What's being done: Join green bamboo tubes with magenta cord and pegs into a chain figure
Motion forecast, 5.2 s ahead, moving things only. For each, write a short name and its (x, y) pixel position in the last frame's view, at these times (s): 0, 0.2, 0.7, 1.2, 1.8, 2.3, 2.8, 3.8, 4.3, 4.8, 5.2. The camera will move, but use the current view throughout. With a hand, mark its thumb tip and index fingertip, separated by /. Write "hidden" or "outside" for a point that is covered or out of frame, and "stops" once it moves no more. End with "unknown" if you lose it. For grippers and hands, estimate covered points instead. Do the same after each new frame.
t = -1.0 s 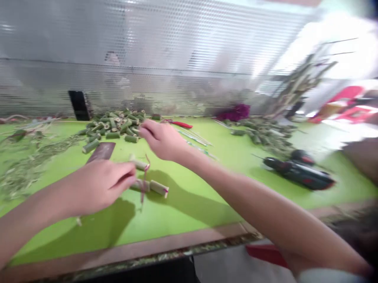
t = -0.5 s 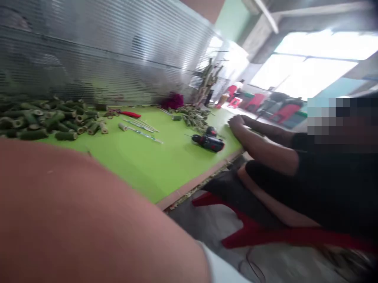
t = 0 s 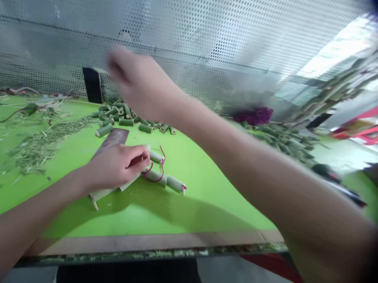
red utility knife: (199, 121) (199, 121) (199, 121) (199, 121) (199, 121) (197, 119) (210, 107) (193, 185) (202, 171) (184, 210) (173, 209)
thin bamboo peg: (103, 72) (166, 152) (160, 161) (154, 169) (152, 171) (155, 185) (158, 201) (155, 199) (155, 202) (154, 206) (150, 214)
left hand: (151, 161)/(145, 169) (155, 157)/(151, 166) (153, 160)/(147, 169) (153, 161)/(150, 170) (148, 161)/(140, 178) (163, 219)/(161, 224) (159, 187)/(162, 192) (157, 197)/(156, 195) (162, 208)/(153, 198) (159, 221)/(154, 204) (153, 221)/(154, 198)
right hand: (130, 93)/(131, 102) (162, 137)/(161, 147) (162, 157)/(165, 169) (157, 166)/(157, 172) (183, 131)/(178, 133) (196, 122)/(199, 119) (206, 109)/(210, 111) (198, 179)/(190, 176) (201, 166)/(194, 161) (188, 212)/(186, 212) (179, 217)/(177, 210)

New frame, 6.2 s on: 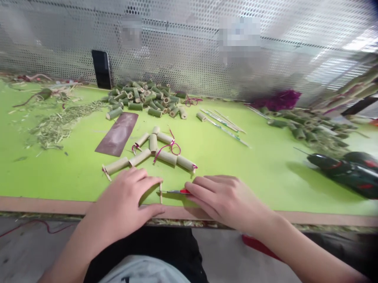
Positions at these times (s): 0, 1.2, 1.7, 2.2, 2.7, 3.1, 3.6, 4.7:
red utility knife: (185, 192) (186, 194) (184, 194) (186, 196) (173, 196) (172, 197) (179, 197) hidden
left hand: (161, 203)/(161, 178) (158, 208)/(164, 186) (160, 210)/(163, 178) (164, 209)/(163, 178) (164, 208)/(162, 179) (165, 210)/(163, 178) (161, 208)/(162, 180) (161, 210)/(162, 181)
right hand: (191, 192)/(190, 191) (192, 192)/(187, 191) (190, 191)/(187, 194) (193, 191)/(186, 195) (187, 197)/(179, 195) (189, 196)/(180, 196) (193, 198)/(182, 198) unknown

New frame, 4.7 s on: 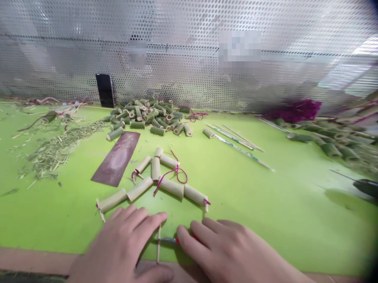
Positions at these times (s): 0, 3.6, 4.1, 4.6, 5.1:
red utility knife: hidden hidden (175, 240) (196, 236) (213, 223)
thin bamboo peg: (159, 244) (162, 241) (157, 240) (156, 236) (160, 237)
left hand: (164, 263)/(165, 219) (166, 269)/(163, 228) (160, 258)/(156, 207) (153, 237)/(156, 230) (153, 239)/(159, 217)

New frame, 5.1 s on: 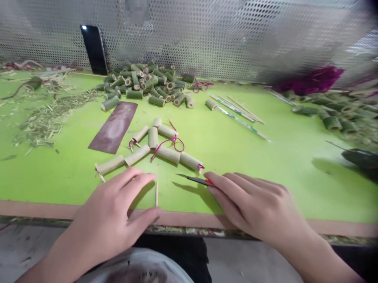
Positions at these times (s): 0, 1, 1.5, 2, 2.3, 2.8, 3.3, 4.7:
red utility knife: (207, 182) (178, 187) (176, 188) (174, 189) (192, 169) (176, 111) (161, 115) (161, 117)
thin bamboo peg: (157, 193) (154, 193) (154, 194) (153, 197) (145, 183) (149, 117) (150, 120) (150, 120)
left hand: (151, 195)/(157, 178) (155, 199)/(156, 177) (154, 197)/(157, 179) (154, 204)/(157, 179) (145, 192)/(154, 166) (153, 120)/(150, 115) (154, 125)/(151, 117) (153, 125)/(150, 118)
right hand: (214, 185)/(210, 180) (183, 188)/(186, 194) (183, 188)/(188, 198) (181, 189)/(186, 197) (197, 166)/(195, 171) (175, 110)/(177, 115) (162, 116)/(166, 120) (161, 117)/(167, 121)

